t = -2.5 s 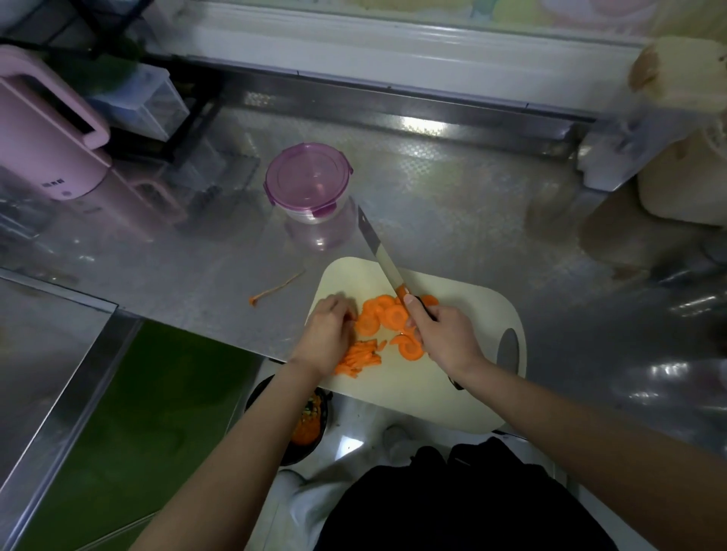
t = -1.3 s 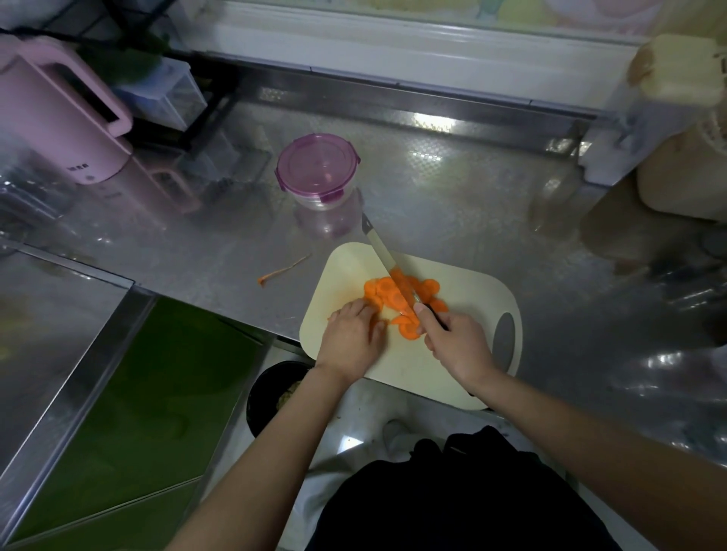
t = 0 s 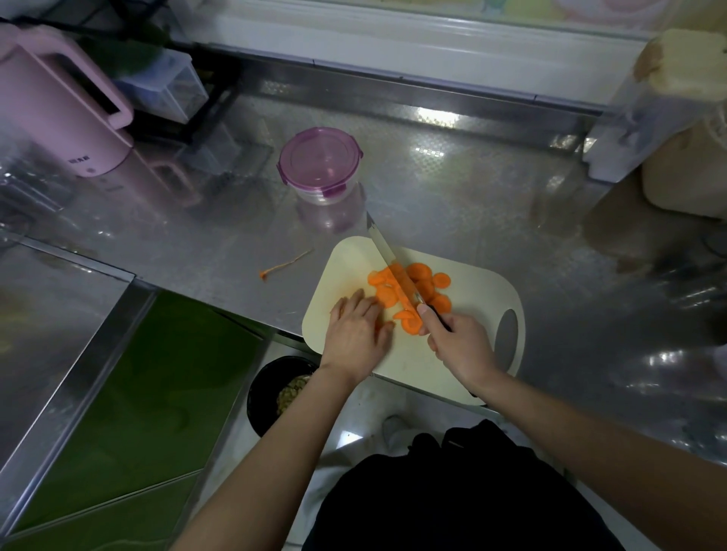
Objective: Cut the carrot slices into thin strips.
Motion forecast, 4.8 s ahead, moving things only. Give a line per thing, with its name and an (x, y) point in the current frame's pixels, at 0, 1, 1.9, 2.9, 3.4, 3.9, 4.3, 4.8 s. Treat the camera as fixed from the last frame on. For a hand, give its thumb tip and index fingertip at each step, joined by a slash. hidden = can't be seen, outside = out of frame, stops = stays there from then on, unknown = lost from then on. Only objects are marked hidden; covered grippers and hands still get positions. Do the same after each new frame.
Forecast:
kitchen knife with black handle: (407, 285) (399, 291) (386, 311) (377, 309) (373, 306) (379, 300) (382, 308) (381, 313)
left hand: (392, 319)/(383, 303) (364, 311)/(362, 311) (371, 334)/(364, 309) (372, 330)/(364, 320) (365, 342)/(366, 321) (370, 334)/(365, 313) (384, 341)/(365, 299) (382, 337)/(365, 314)
right hand: (421, 304)/(423, 338) (414, 309)/(413, 342) (398, 329)/(403, 362) (395, 323)/(408, 361) (386, 323)/(396, 357) (395, 310)/(382, 309) (400, 318)/(403, 356) (398, 323)/(406, 365)

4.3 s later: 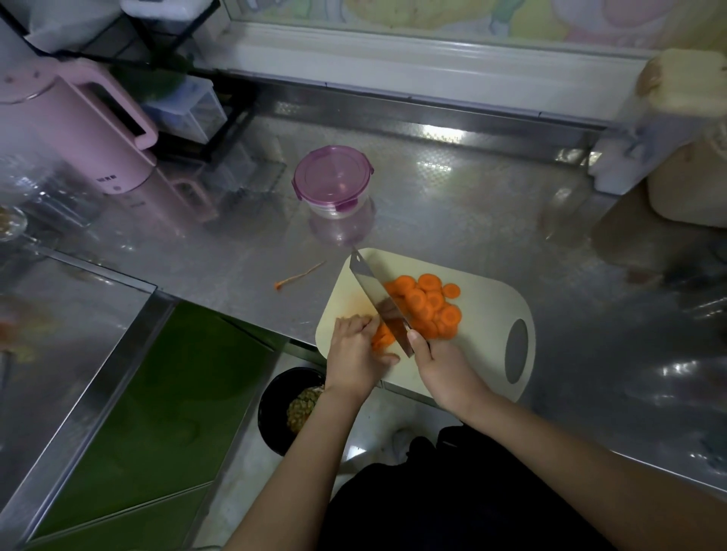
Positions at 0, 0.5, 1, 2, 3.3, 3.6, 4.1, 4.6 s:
kitchen knife with black handle: (393, 317) (393, 322) (385, 320) (394, 316) (384, 320) (382, 314) (383, 322) (381, 326)
left hand: (395, 350)/(376, 309) (393, 346)/(376, 324) (380, 343)/(376, 332) (377, 352)/(379, 316) (376, 346)/(376, 334) (375, 350)/(372, 322) (384, 350)/(359, 308) (382, 342)/(363, 320)
right hand: (411, 327)/(414, 365) (409, 332)/(418, 373) (399, 331)/(408, 364) (414, 326)/(424, 361) (399, 326)/(399, 354) (402, 320)/(416, 356) (401, 330)/(400, 361) (400, 334)/(400, 371)

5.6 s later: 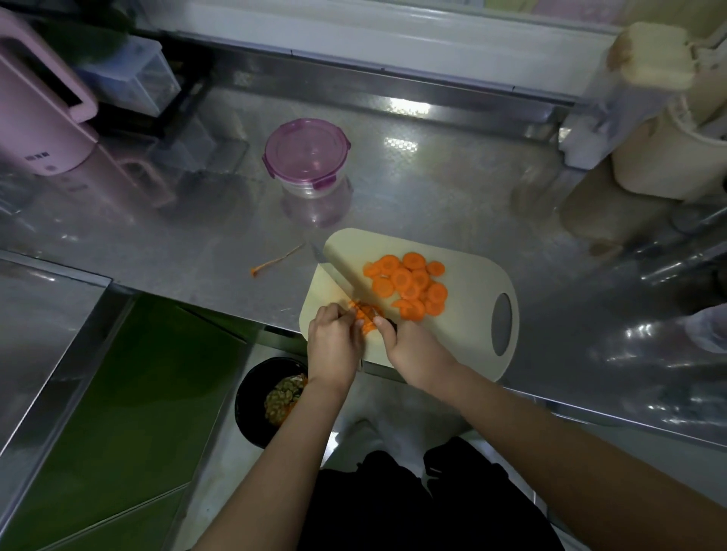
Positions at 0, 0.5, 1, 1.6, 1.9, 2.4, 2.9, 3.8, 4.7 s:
kitchen knife with black handle: (359, 304) (371, 289) (367, 308) (355, 304) (350, 299) (363, 283) (368, 301) (351, 306) (360, 304)
left hand: (355, 327)/(352, 317) (356, 314)/(351, 304) (360, 326)/(348, 309) (354, 330)/(350, 319) (355, 330)/(350, 322) (373, 333)/(352, 309) (369, 334)/(346, 304) (355, 343)/(346, 327) (357, 329)/(347, 314)
right hand: (376, 314)/(382, 345) (386, 295)/(385, 321) (385, 314)/(393, 348) (372, 317)/(392, 354) (363, 305)/(369, 330) (381, 291)/(392, 332) (385, 310)/(393, 341) (368, 316)/(383, 350) (377, 309)/(385, 346)

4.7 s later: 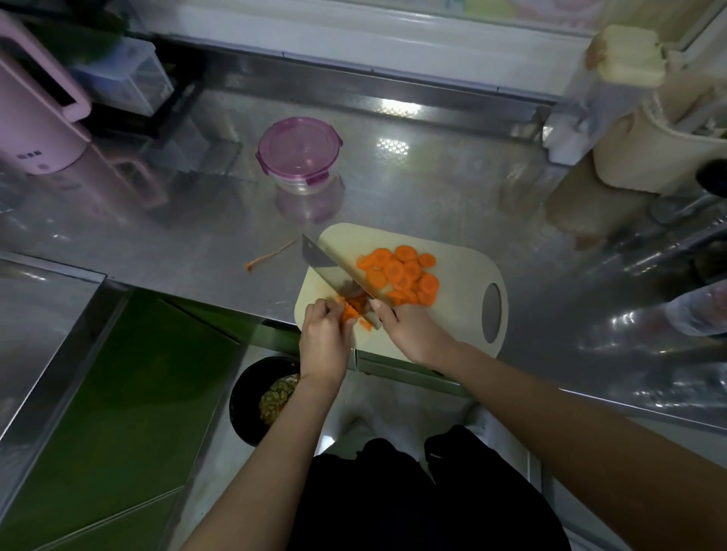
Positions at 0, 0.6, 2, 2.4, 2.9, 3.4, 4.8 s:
kitchen knife with black handle: (354, 294) (364, 291) (350, 288) (363, 282) (358, 289) (363, 282) (343, 296)
left hand: (352, 319)/(342, 305) (363, 320)/(341, 298) (341, 320)/(341, 305) (357, 302)/(337, 294) (351, 316)/(337, 302) (343, 289)/(342, 287) (336, 308)/(336, 310)
right hand: (371, 298)/(379, 335) (384, 297)/(389, 317) (371, 296)/(387, 328) (380, 290)/(393, 325) (377, 299)/(387, 329) (381, 293)/(390, 327) (358, 305)/(374, 342)

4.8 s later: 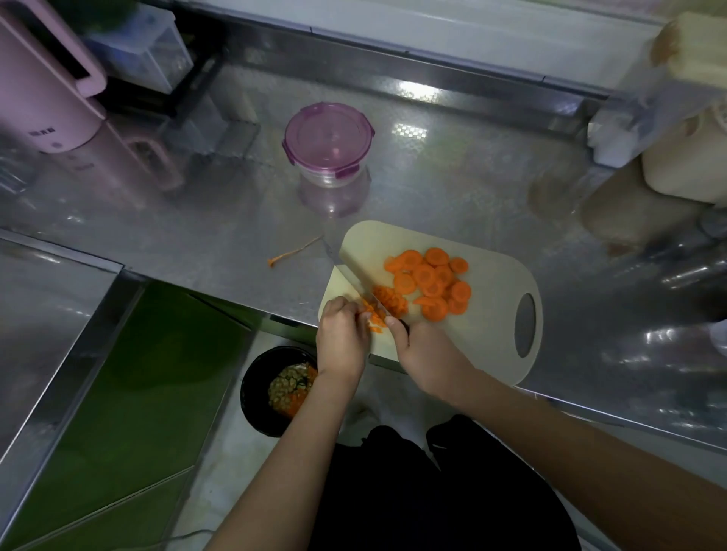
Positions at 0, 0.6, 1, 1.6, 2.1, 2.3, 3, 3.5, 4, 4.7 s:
left hand: (362, 312)/(362, 314) (364, 313)/(361, 315) (360, 305)/(357, 308) (368, 328)/(363, 310) (367, 321)/(362, 315) (365, 321)/(360, 314) (372, 322)/(366, 314) (369, 320)/(360, 305) stops
right hand: (388, 313)/(403, 353) (396, 303)/(408, 342) (396, 301)/(401, 334) (401, 311)/(414, 350) (393, 313)/(415, 359) (388, 313)/(407, 355) (400, 310)/(407, 346) (399, 310)/(414, 348) (386, 318)/(404, 358) (391, 298)/(396, 336)

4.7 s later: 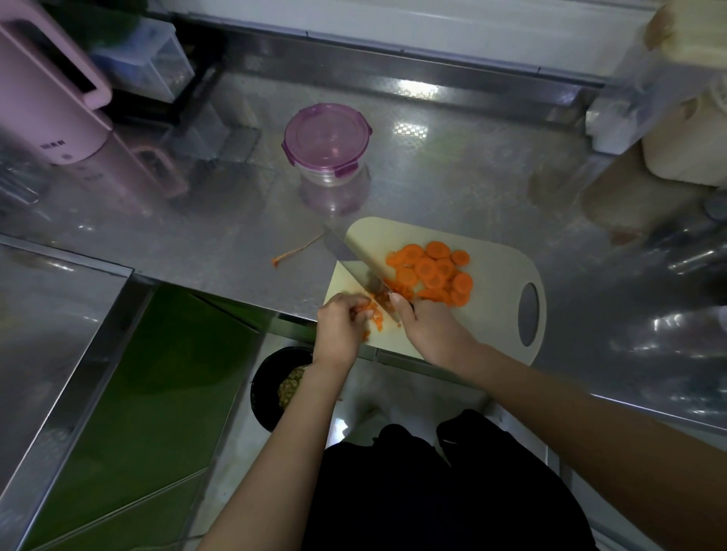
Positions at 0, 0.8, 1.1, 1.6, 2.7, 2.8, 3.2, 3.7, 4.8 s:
kitchen knife with black handle: (374, 285) (382, 292) (384, 287) (377, 291) (386, 279) (388, 282) (378, 299) (370, 298) (378, 299)
left hand: (368, 311)/(370, 304) (359, 329)/(353, 321) (371, 325)/(363, 320) (371, 312)/(366, 299) (380, 317)/(364, 294) (380, 320)/(364, 293) (370, 320)/(362, 308) (365, 314)/(362, 315) (373, 325)/(362, 320)
right hand: (392, 290)/(399, 329) (401, 300)/(420, 337) (404, 297)/(420, 335) (395, 300)/(415, 338) (405, 287)/(417, 326) (408, 290)/(419, 326) (398, 307)/(424, 347) (386, 310)/(409, 349) (400, 309)/(426, 345)

